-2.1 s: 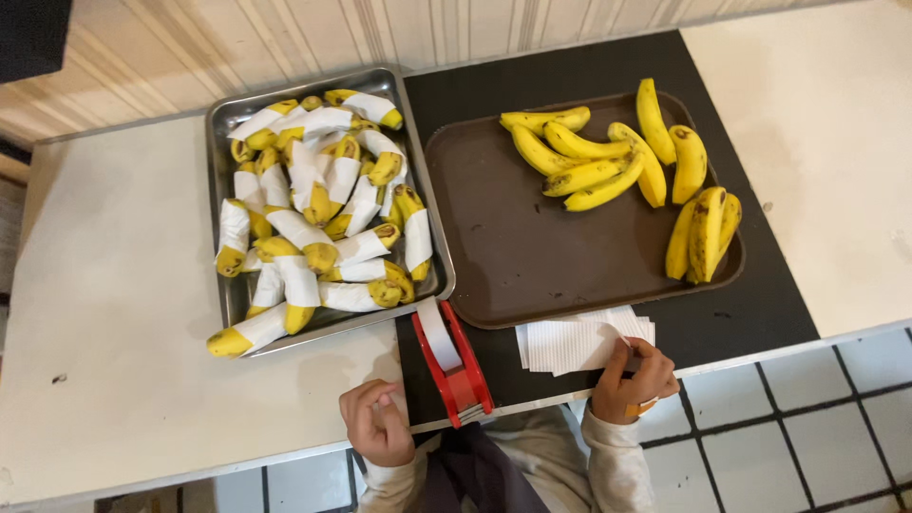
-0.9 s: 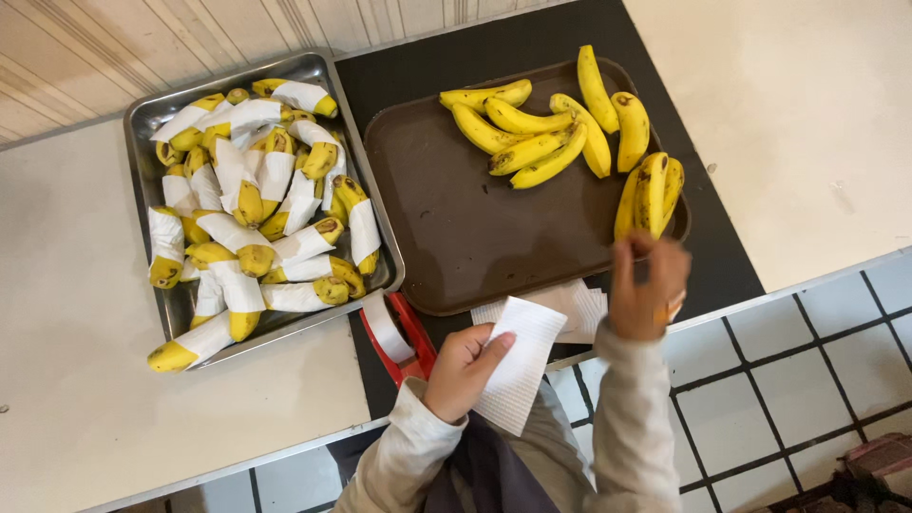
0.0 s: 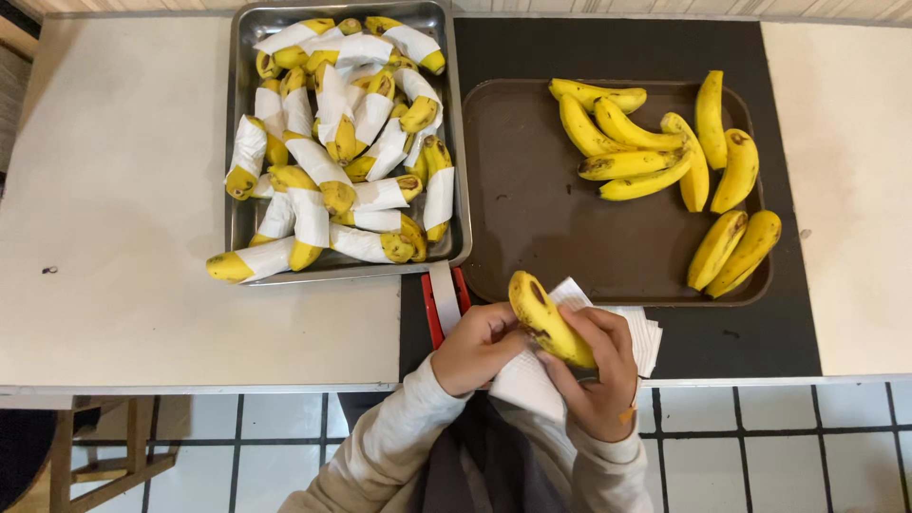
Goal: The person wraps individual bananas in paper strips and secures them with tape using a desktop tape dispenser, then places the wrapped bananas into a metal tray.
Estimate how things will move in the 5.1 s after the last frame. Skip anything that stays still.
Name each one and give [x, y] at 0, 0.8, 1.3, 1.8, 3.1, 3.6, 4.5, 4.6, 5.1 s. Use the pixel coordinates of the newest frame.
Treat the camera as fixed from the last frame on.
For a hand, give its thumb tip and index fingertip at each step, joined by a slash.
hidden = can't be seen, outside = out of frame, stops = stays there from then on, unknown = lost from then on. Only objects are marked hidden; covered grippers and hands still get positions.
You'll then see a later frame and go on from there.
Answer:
yellow banana with a dark bruise: [550, 321] [538, 336] [530, 326] [528, 320] [531, 340] [529, 334] [517, 336] [516, 336] [522, 351]
white paper strip: [534, 370] [529, 364] [529, 361] [536, 333] [540, 373] [541, 377] [534, 346] [531, 348] [537, 357]
left hand: [533, 332]/[543, 334] [532, 331]/[536, 324] [509, 317]/[540, 308] [521, 309]/[533, 305] [526, 320]/[527, 308] [526, 339]/[534, 309] [524, 326]/[517, 313] [525, 328]/[517, 312] [559, 365]/[541, 331]
right hand: [545, 350]/[567, 308] [560, 327]/[560, 322] [550, 341]/[545, 318] [519, 374]/[516, 356] [526, 359]/[543, 325] [557, 338]/[560, 333] [545, 362]/[547, 359] [545, 355]/[549, 351] [551, 364]/[548, 365]

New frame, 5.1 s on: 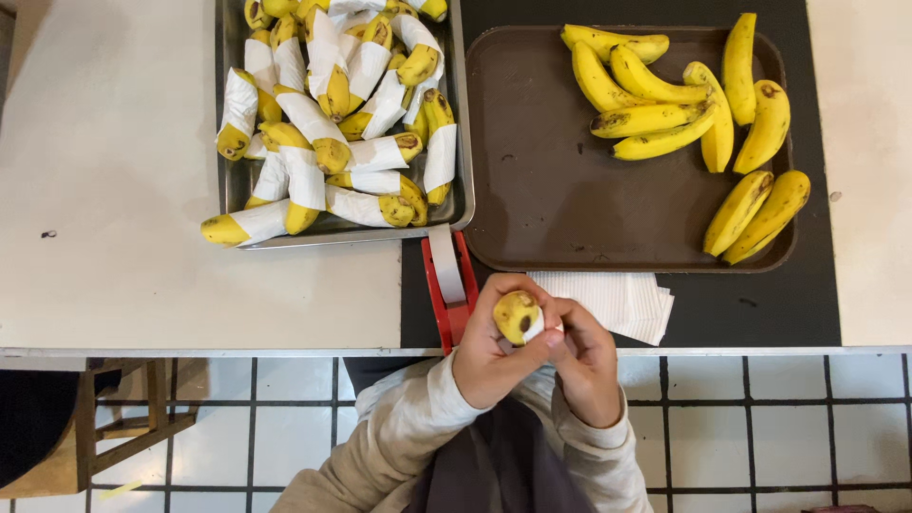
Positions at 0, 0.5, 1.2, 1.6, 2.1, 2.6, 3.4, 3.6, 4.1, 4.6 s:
yellow banana with a dark bruise: [520, 319] [478, 304] [425, 352] [447, 345] [443, 346] [430, 347] [422, 341] stops
white paper strip: [536, 326] [484, 311] [425, 355] [450, 351] [446, 351] [432, 351] [429, 350] [423, 347] [427, 342] [429, 338]
red tape dispenser: [449, 288] [449, 288] [453, 288] [460, 292] [464, 295] [469, 295] [452, 294] stops
left hand: [558, 335]/[540, 298] [505, 311]/[511, 310] [429, 354]/[432, 336] [458, 348]/[457, 326] [455, 348]/[454, 328] [442, 350]/[441, 328] [450, 354]/[459, 339] [447, 350]/[451, 341] [449, 346]/[445, 326] [447, 347]/[439, 325]
right hand: [550, 333]/[548, 334] [528, 325]/[511, 323] [476, 347]/[472, 338] [494, 332]/[498, 331] [503, 366]/[511, 373] [498, 359]/[512, 369] [481, 376]/[470, 361] [469, 369]/[510, 285] [460, 347]/[501, 284] [459, 340]/[497, 286]

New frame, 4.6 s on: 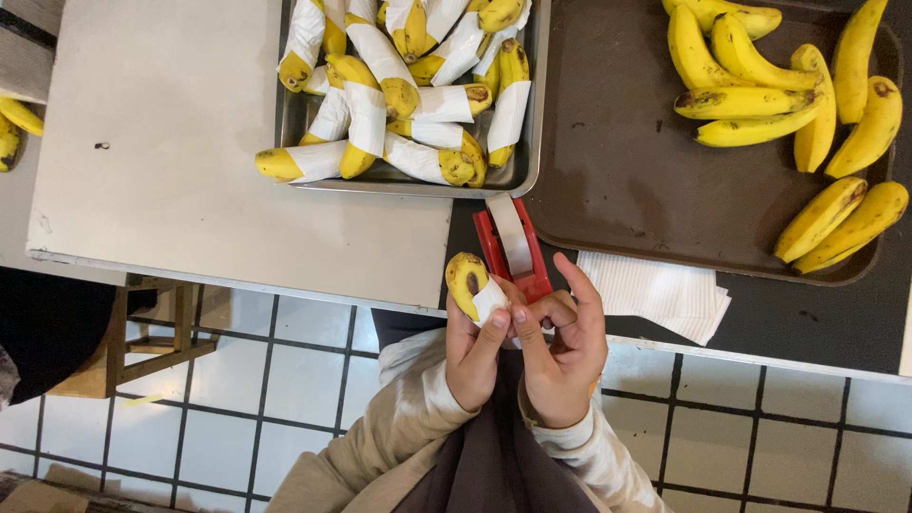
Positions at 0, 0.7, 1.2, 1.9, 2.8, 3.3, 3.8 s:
yellow banana with a dark bruise: [482, 298] [481, 303] [450, 293] outside outside stops
white paper strip: [490, 302] [490, 314] [455, 299] [317, 6] outside stops
left hand: [502, 314]/[494, 290] [514, 327]/[491, 293] [467, 294]/[478, 277] [349, 26]/outside unknown
right hand: [516, 308]/[563, 258] [505, 301]/[531, 253] [480, 304]/[504, 273] [591, 324]/[593, 309] [596, 406]/[577, 399] [534, 389]/[517, 385] [640, 362]/[626, 356]

